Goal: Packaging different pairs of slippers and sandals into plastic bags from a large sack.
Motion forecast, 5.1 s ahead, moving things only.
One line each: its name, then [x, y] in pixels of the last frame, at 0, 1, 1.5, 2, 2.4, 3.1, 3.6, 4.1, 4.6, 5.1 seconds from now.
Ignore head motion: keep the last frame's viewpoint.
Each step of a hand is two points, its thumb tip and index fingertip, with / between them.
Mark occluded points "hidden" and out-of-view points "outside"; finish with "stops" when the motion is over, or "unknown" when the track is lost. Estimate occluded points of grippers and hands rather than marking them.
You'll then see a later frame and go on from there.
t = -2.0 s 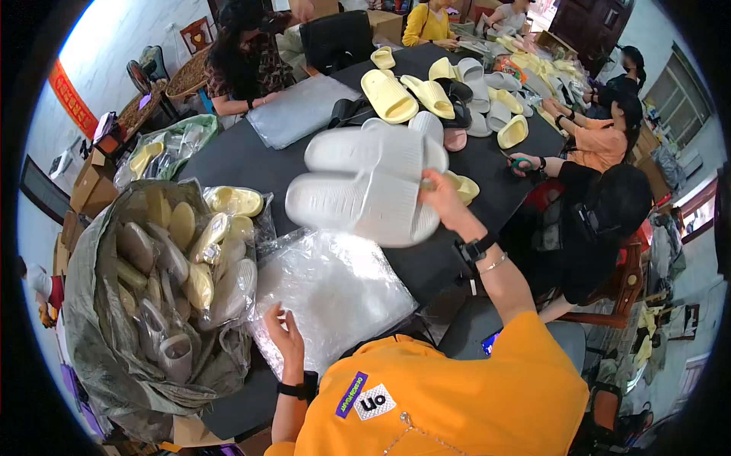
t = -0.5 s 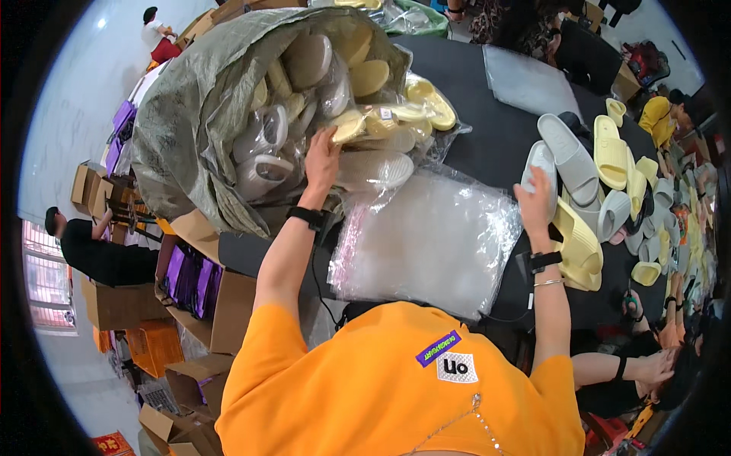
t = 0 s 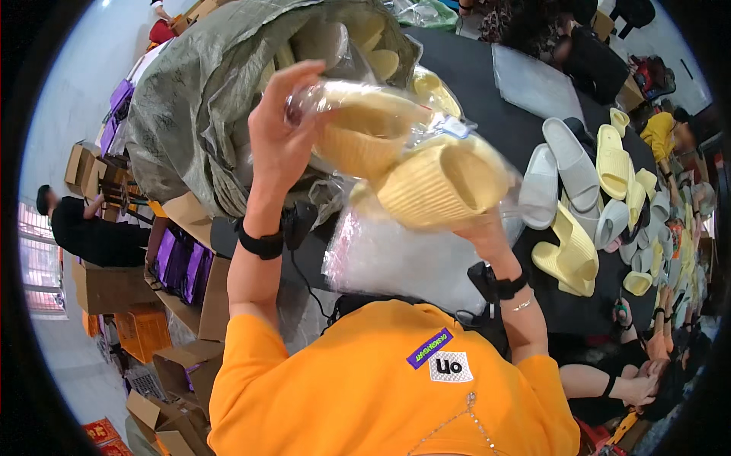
pair of yellow slippers: [405, 160] [406, 223] [411, 227] [378, 251] [308, 261] [434, 230] [431, 262] [322, 251] [471, 235] [471, 264]
clear plastic bag: [405, 150] [414, 220] [427, 221] [433, 243] [419, 238] [427, 233] [421, 231] [430, 236] [425, 247] [423, 229]
left hand: [330, 111]/[319, 68] [370, 263]/[379, 253] [413, 234]/[415, 217] [370, 260]/[369, 253] [294, 261]/[293, 246] [433, 229]/[432, 222] [429, 263]/[432, 254] [305, 252]/[307, 235] [446, 237]/[460, 219] [451, 259]/[463, 256]
right hand: [443, 221]/[452, 170] [481, 256]/[484, 249] [483, 246]/[478, 249] [495, 284]/[493, 287] [488, 288]/[496, 276] [473, 300]/[474, 287] [482, 285]/[481, 280] [491, 298]/[490, 290] [481, 312]/[485, 302] [494, 300]/[505, 267]

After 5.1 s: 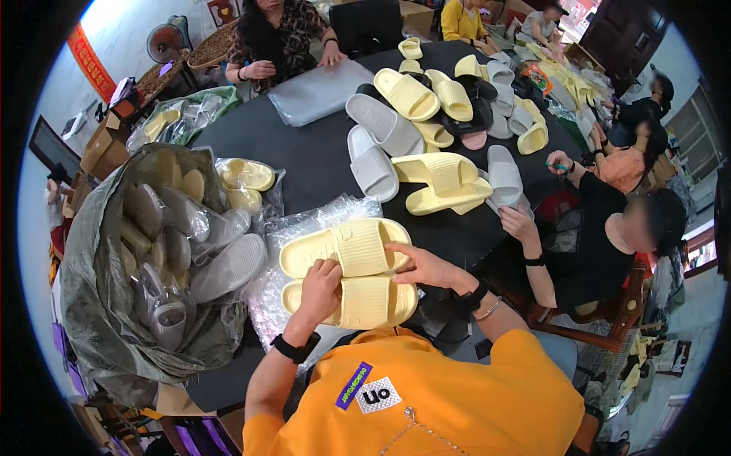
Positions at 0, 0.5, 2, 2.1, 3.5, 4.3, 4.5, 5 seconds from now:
pair of yellow slippers: [349, 275] [362, 165] hidden hidden hidden hidden hidden hidden
pair of light grey slippers: [226, 256] [226, 256] [190, 239] [189, 235] [326, 266] [310, 287] [276, 325] [307, 267]
clear plastic bag: [226, 256] [226, 256] [193, 237] [192, 233] [318, 267] [326, 272] [343, 266] [365, 274]
left hand: [337, 283]/[342, 274] [275, 287]/[266, 276] [173, 260]/[169, 253] [168, 259]/[166, 251] [296, 303]/[284, 283] [306, 297]/[305, 286] [271, 334]/[265, 324] [285, 295]/[275, 287]
right hand: [395, 282]/[383, 251] [411, 183]/[409, 162] [354, 295]/[338, 266] [350, 289]/[336, 257] [386, 239]/[386, 230] [407, 224]/[407, 230] [417, 225]/[416, 232] [392, 279]/[393, 280]

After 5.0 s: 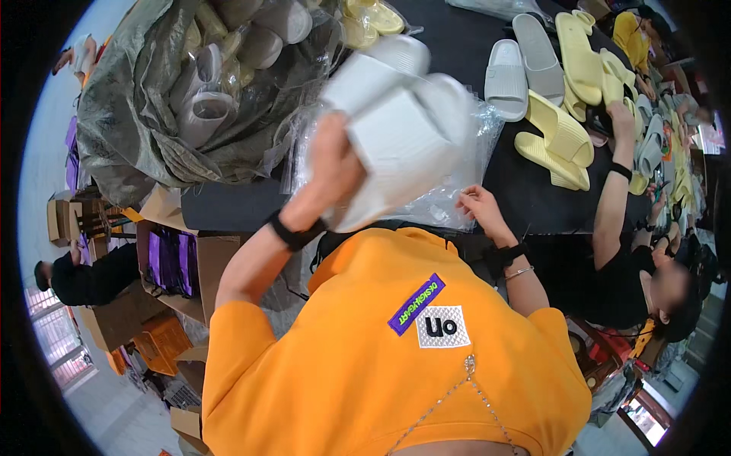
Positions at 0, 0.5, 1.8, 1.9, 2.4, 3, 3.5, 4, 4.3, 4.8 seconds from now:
pair of light grey slippers: [394, 128] [334, 137] [594, 87] stops
clear plastic bag: [440, 171] [411, 149] [396, 143] [392, 144] [383, 148] [391, 144] [390, 144] [397, 143] [399, 141] [385, 147]
left hand: [364, 140]/[358, 126] [326, 139]/[325, 132] [334, 151]/[334, 144] [335, 154]/[335, 146] [348, 170]/[346, 136] [413, 152]/[428, 121] [411, 113]/[419, 88] [403, 111]/[405, 101] [419, 95]/[420, 92] [404, 107]/[406, 84]
right hand: [462, 193]/[462, 194] [454, 198]/[456, 200] [522, 129]/[527, 120] [472, 151]/[476, 135] [437, 221]/[434, 183] [489, 122]/[483, 128] [464, 141]/[465, 133] [468, 136]/[468, 132] [469, 144]/[468, 130] [458, 127]/[473, 109]

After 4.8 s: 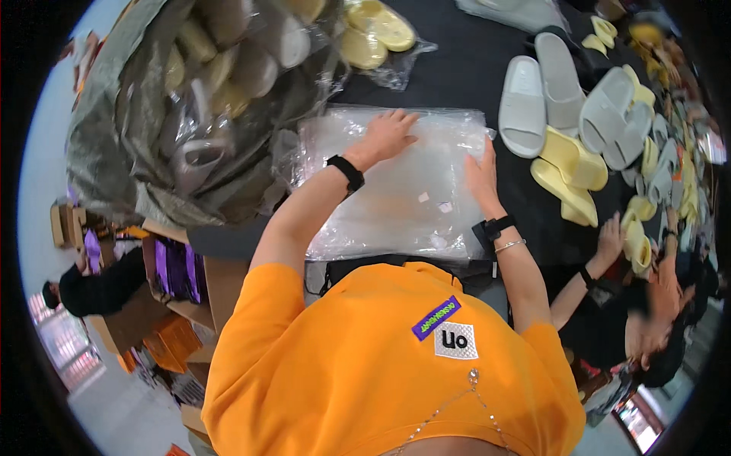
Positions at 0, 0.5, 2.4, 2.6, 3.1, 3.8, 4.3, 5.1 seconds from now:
pair of light grey slippers: [271, 55] [271, 55] [271, 55] [271, 55] [271, 34] [401, 173] [396, 170] [369, 168]
clear plastic bag: [271, 55] [271, 55] [271, 55] [271, 55] [292, 51] [392, 172] [389, 172] [407, 164]
left hand: [415, 136]/[418, 111] [400, 137]/[399, 112] [326, 125]/[319, 107] [355, 58]/[350, 55] outside [308, 183]/[316, 163] [380, 185]/[385, 162] [373, 173]/[381, 162]
right hand: [471, 158]/[488, 138] [418, 212]/[423, 170] [447, 268]/[440, 234] [441, 245]/[444, 224] [434, 189]/[432, 179] [475, 188]/[471, 180] [468, 181]/[471, 172] [510, 185]/[499, 182]

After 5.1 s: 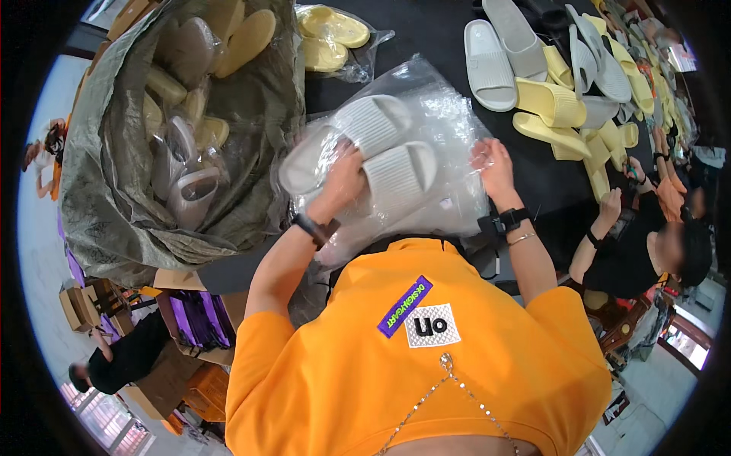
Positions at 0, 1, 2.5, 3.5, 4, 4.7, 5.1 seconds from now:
pair of light grey slippers: [360, 163] [362, 152] [359, 195] [354, 191] [380, 170] [578, 26] [605, 42]
clear plastic bag: [394, 148] [444, 202] [397, 159] [392, 161] stops
left hand: [365, 166]/[370, 153] [333, 179]/[329, 155] [359, 197]/[358, 179] [350, 203]/[351, 184] [359, 184]/[369, 163] [355, 188]/[347, 171] [361, 198]/[364, 184]
right hand: [496, 140]/[485, 141] [469, 209]/[463, 198] [421, 232]/[429, 192] [439, 135]/[442, 112] [424, 199]/[408, 141] [601, 64]/[612, 46] [535, 69]/[539, 49]

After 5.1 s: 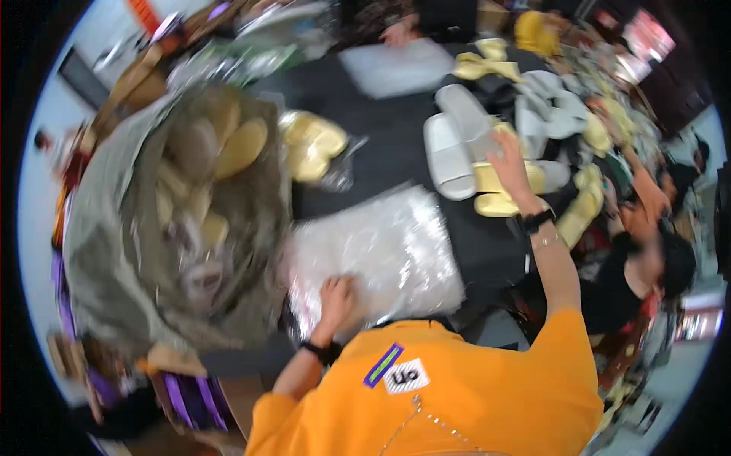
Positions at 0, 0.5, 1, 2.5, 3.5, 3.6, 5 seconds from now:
pair of yellow slippers: [311, 145] [311, 145] [310, 139] [362, 267] [367, 273] [365, 274] [356, 272]
clear plastic bag: [319, 152] [319, 152] [316, 139] [352, 264] [358, 271] [358, 271] [367, 266]
left hand: [349, 293]/[351, 279] [323, 205]/[315, 182] [329, 166]/[327, 170] [299, 285]/[300, 286] [280, 250]/[289, 248] [276, 247]/[285, 243] [353, 280]/[354, 266]
right hand: [490, 155]/[491, 135] [395, 291]/[384, 279] [394, 290]/[384, 273] [416, 239]/[415, 242] [421, 236]/[421, 242] [420, 237]/[420, 242] [438, 269]/[435, 265]

